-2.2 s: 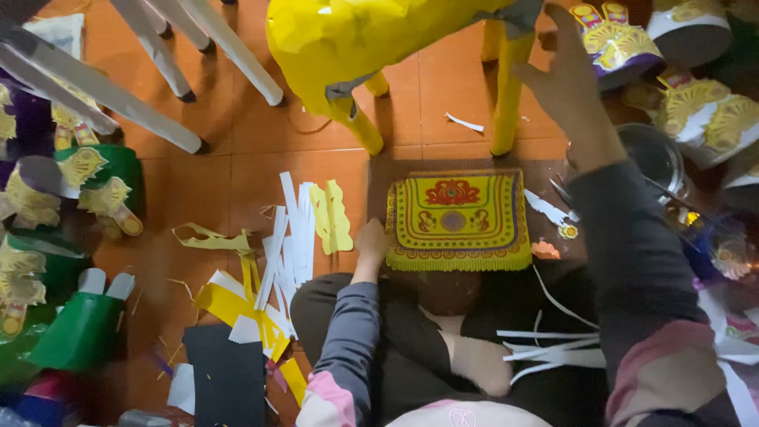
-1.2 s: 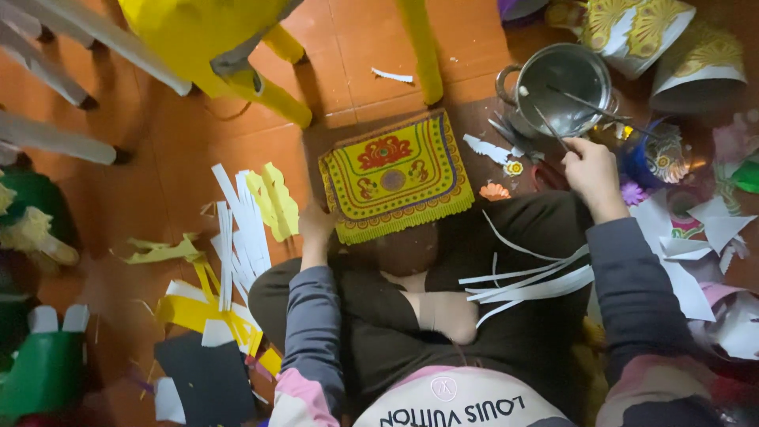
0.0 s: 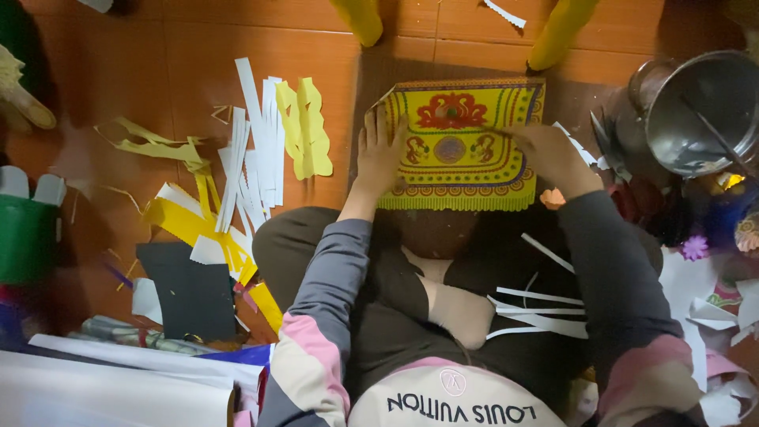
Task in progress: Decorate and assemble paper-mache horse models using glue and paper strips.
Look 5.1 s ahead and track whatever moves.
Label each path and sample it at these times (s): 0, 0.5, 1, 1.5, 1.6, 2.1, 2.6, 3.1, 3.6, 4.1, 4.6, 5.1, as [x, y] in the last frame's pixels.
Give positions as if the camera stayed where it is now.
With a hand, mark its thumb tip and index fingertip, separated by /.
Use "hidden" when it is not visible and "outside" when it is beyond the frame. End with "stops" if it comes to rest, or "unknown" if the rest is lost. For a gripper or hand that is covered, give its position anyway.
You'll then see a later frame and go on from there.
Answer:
thin glue brush: [480, 130] [494, 173] [508, 147] [719, 141] [681, 133] [698, 174] stops
pale yellow scalloped paper cutout: [294, 128] [294, 128] [294, 128] [294, 128] [294, 128] [300, 127] [312, 116] [402, 129] [454, 149] [450, 166] [455, 161] [455, 161]
folded yellow scalloped paper: [314, 126] [314, 126] [314, 126] [314, 126] [314, 126] [314, 126] [343, 128] stops
left hand: [395, 166]/[404, 114] [404, 176]/[404, 115] [393, 159]/[400, 118] [266, 134]/[270, 124] [285, 124]/[277, 133] [300, 122]/[277, 123] [306, 135]/[299, 131] [401, 153]/[395, 144] [458, 134]/[472, 110] [458, 143]/[474, 113] [460, 129]/[473, 102] [406, 91]/[391, 66]
right hand: [515, 140]/[505, 134] [513, 174]/[503, 172] [532, 162]/[533, 156] [721, 186]/[725, 164] [674, 164]/[677, 162] [429, 212]/[424, 200] [437, 238]/[434, 226] [426, 199]/[429, 173] [461, 161]/[462, 154] [461, 156]/[456, 153] [427, 228]/[442, 193] [584, 170]/[600, 171]

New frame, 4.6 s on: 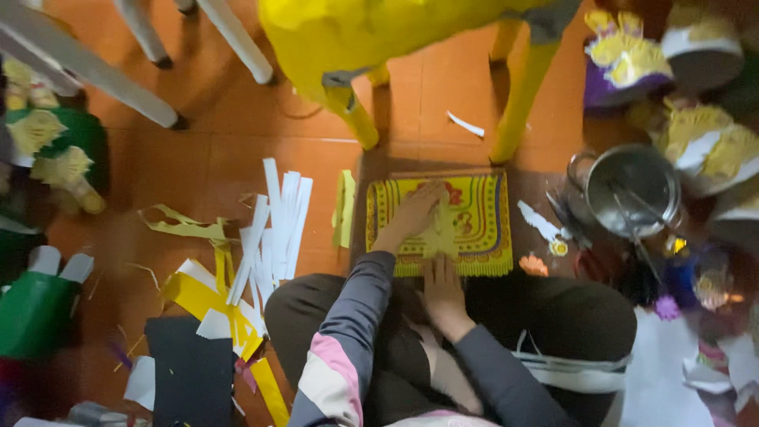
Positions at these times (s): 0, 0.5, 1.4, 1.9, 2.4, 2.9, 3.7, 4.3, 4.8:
yellow paper-mache horse: [397, 18] [397, 18] [397, 18] [397, 18] outside outside outside outside outside
thin glue brush: [638, 237] [638, 237] [582, 206] [734, 55] outside outside [463, 61] [323, 78] [518, 57]
left hand: [439, 207]/[447, 187] [394, 179]/[381, 162] [374, 201]/[368, 193] [370, 152]/[333, 123] [366, 135]/[349, 131] [369, 136]/[348, 115] [368, 134]/[345, 119] [365, 136]/[345, 115] [366, 133]/[349, 119]
right hand: [417, 294]/[428, 261] [541, 235]/[555, 236] [554, 235]/[561, 223] [671, 144]/[679, 124] outside [600, 21]/[619, 2] [488, 123]/[477, 128] [384, 132]/[373, 127] [529, 98]/[537, 98]

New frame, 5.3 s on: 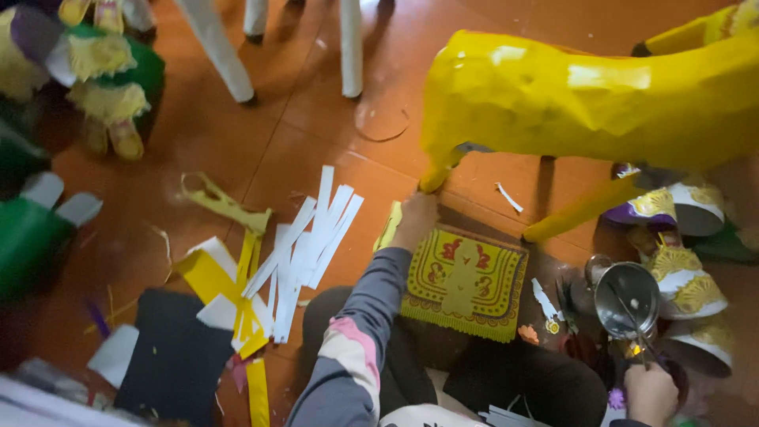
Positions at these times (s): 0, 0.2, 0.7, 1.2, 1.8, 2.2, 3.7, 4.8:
yellow patterned paper saddle cloth: [463, 282] [463, 282] [466, 286] [468, 289] [510, 237] [534, 204] [536, 174] [540, 177]
thin glue brush: [634, 326] [624, 310] [620, 341] stops
pale yellow scalloped paper cutout: [463, 280] [463, 280] [465, 283] [468, 289] [510, 236] [533, 206] [536, 175] [540, 177]
left hand: [439, 216]/[429, 209] [435, 224]/[441, 205] [448, 229]/[450, 232] [469, 244]/[474, 234] [455, 171]/[453, 168] [464, 133]/[456, 141] [597, 114]/[589, 76] [612, 105]/[615, 62]
right hand: [641, 371]/[639, 368] [624, 333]/[635, 329] [486, 274]/[486, 251] [480, 260]/[485, 249] [631, 247]/[629, 243] [689, 197]/[693, 214] [701, 173]/[716, 181] outside

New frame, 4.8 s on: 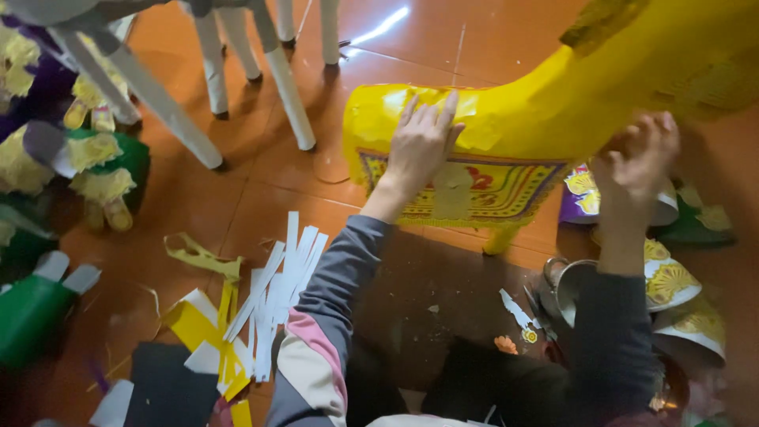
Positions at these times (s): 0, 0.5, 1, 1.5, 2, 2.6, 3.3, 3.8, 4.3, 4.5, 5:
thin glue brush: [591, 342] [591, 342] [591, 342] [591, 342] [591, 342] [591, 342] [591, 342] [591, 342] [591, 342] [591, 342] [589, 324]
pink and green paper ornament with white back: hidden hidden hidden hidden hidden hidden outside outside outside outside [482, 335]
left hand: [463, 124]/[455, 91] [377, 169]/[342, 115] [377, 152]/[357, 107] [359, 145]/[352, 121] [377, 213]/[370, 199] [370, 223]/[367, 213] [376, 337]/[384, 323] unknown
right hand: [634, 142]/[665, 115] [408, 154]/[419, 103] [411, 159]/[427, 106] [495, 240]/[497, 214] [640, 407]/[644, 405] outside outside outside outside outside [573, 336]/[571, 334]

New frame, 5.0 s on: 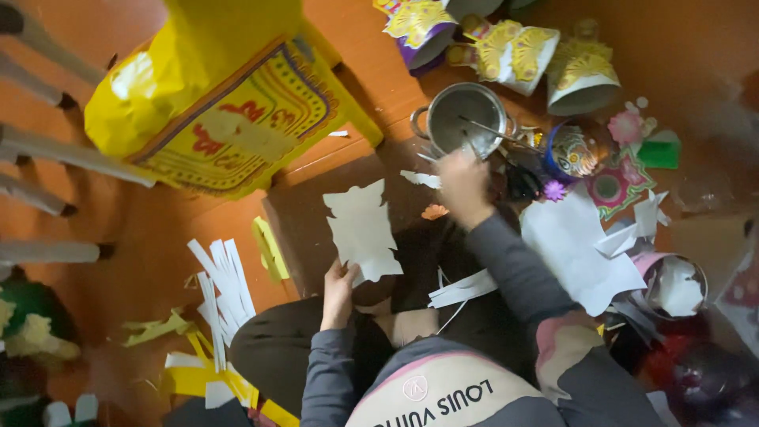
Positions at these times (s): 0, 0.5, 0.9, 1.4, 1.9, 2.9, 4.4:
thin glue brush: [472, 145] [452, 158] [431, 164] [342, 214] [382, 275] [430, 156] [355, 236]
pink and green paper ornament with white back: [362, 230] [338, 230] [341, 230] [327, 226] [333, 217] [340, 221] [331, 232]
left hand: [360, 264]/[355, 251] [345, 253]/[326, 251] [351, 246]/[341, 245] [340, 243]/[334, 240] [358, 250]/[351, 249] [348, 245]/[346, 245] [350, 257]/[343, 259]
right hand: [449, 169]/[448, 169] [460, 186]/[458, 178] [429, 191]/[424, 183] [360, 232]/[357, 223] [386, 275]/[383, 272] [427, 188]/[424, 175] [380, 222]/[381, 222]

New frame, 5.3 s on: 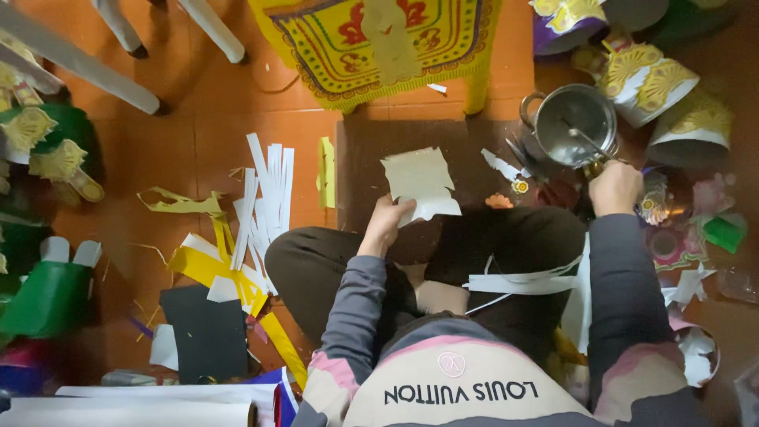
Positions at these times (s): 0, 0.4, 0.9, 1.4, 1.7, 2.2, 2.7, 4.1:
thin glue brush: [593, 145] [590, 160] stops
pink and green paper ornament with white back: [420, 184] [443, 204] [391, 124] outside outside outside outside outside
left hand: [416, 202]/[413, 195] [413, 211]/[427, 200] [351, 127]/[342, 114] outside outside outside [361, 6]/outside [360, 14]/outside
right hand: [601, 178]/[606, 176] [449, 200]/[447, 178] [427, 107]/[420, 93] outside outside outside outside outside

